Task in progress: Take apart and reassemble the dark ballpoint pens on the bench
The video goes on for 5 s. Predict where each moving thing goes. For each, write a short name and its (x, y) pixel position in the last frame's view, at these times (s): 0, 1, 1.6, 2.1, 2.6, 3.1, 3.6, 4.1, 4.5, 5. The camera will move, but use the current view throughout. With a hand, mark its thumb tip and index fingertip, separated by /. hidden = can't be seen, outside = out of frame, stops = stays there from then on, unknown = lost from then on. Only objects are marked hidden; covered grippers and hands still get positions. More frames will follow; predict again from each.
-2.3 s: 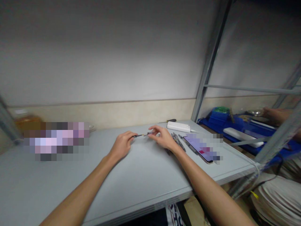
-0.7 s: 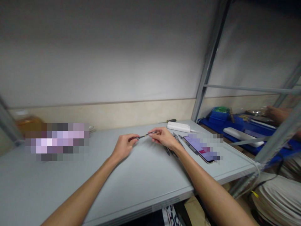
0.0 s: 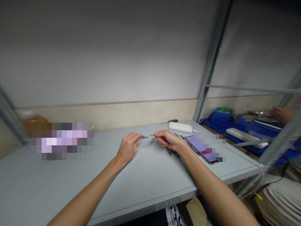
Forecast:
dark ballpoint pen: (149, 136) (168, 138) (168, 140) (167, 140) (167, 140) (167, 140) (167, 141) (159, 144) (162, 140) hidden
left hand: (138, 138)/(144, 137) (144, 141)/(144, 135) (144, 143)/(145, 142) (144, 141)/(145, 143) (143, 141)/(144, 143) (143, 142)/(144, 144) (143, 143)/(144, 145) (143, 143)/(145, 146) stops
right hand: (154, 135)/(156, 138) (170, 119)/(171, 129) (168, 119)/(170, 130) (167, 121)/(170, 130) (167, 122)/(170, 130) (167, 122)/(170, 130) (166, 123)/(169, 129) (155, 136)/(153, 134) (161, 139)/(162, 136) (160, 142)/(167, 132)

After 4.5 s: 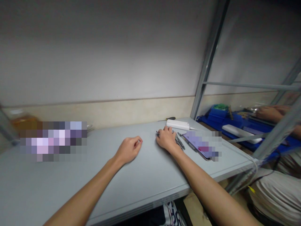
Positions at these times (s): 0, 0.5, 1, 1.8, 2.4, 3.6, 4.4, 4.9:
bunch of dark ballpoint pens: (177, 142) (170, 142) (170, 142) (170, 142) (169, 145) (155, 139) (154, 139) (134, 132)
left hand: (141, 142)/(142, 145) (141, 142)/(142, 145) (141, 142)/(142, 145) (141, 142)/(142, 146) (141, 143)/(142, 146) (148, 151)/(147, 142) (147, 151)/(146, 141) (143, 143)/(143, 133)
right hand: (158, 136)/(159, 133) (157, 139)/(164, 130) (157, 140)/(164, 129) (157, 140)/(165, 130) (163, 139)/(164, 131) (152, 132)/(151, 118) (151, 133)/(150, 119) (130, 132)/(129, 116)

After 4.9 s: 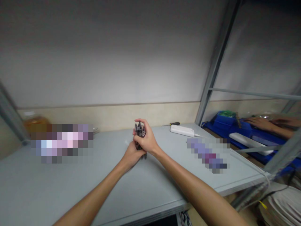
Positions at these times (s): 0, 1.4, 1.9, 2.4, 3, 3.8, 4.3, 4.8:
bunch of dark ballpoint pens: (140, 138) (137, 141) (137, 143) (135, 143) (120, 148) (102, 162) (102, 163) (102, 160)
right hand: (136, 137)/(135, 121) (127, 136)/(132, 128) (127, 138)/(132, 127) (133, 134)/(134, 135) (127, 140)/(130, 135) (120, 162)/(117, 151) (123, 159)/(122, 155) (129, 158)/(127, 157)

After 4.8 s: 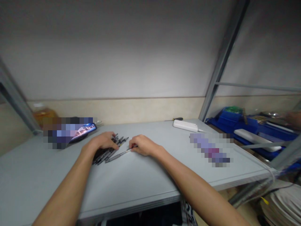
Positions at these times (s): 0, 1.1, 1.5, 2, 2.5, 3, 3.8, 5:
dark ballpoint pen: (121, 154) (151, 140) (151, 138) (152, 140) (151, 141) (152, 137) (148, 134) (150, 132)
left hand: (118, 147)/(115, 136) (121, 143)/(118, 130) (146, 139)/(151, 130) (149, 141)/(150, 141) (146, 142)/(146, 144) (147, 137)/(148, 141) (144, 132)/(144, 135) (143, 130)/(142, 131)
right hand: (132, 150)/(131, 149) (159, 138)/(157, 137) (155, 136)/(159, 138) (154, 142)/(156, 143) (155, 138)/(154, 140) (155, 134)/(156, 137) (150, 136)/(153, 135) (155, 133)/(156, 134)

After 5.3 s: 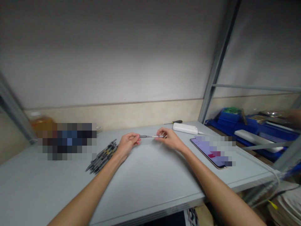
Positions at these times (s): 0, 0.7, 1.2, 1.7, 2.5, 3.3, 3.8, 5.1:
right hand: (155, 138)/(157, 135) (157, 135)/(158, 135) (160, 136)/(161, 133) (164, 130)/(165, 129) (164, 131)/(165, 129) (163, 131)/(164, 130) (160, 135)/(161, 133) (159, 132)/(161, 139)

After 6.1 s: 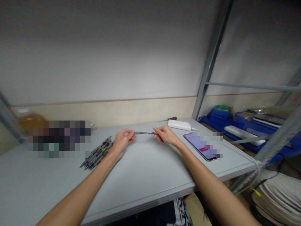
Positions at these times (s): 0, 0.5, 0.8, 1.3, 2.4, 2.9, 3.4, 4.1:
dark ballpoint pen: (145, 132) (146, 134) (150, 136) (149, 134) (149, 133) (151, 134) (154, 133) (166, 139)
left hand: (136, 131)/(134, 133) (137, 133)/(134, 134) (137, 135)/(138, 137) (143, 138)/(145, 144) (141, 137)/(141, 141) (149, 143)/(147, 147) (153, 144)/(151, 146) (152, 145)/(150, 149)
right hand: (153, 127)/(155, 138) (152, 130)/(156, 138) (155, 134)/(158, 140) (154, 128)/(155, 133) (154, 128)/(158, 132) (154, 125)/(153, 128) (158, 122)/(156, 125) (168, 121)/(172, 126)

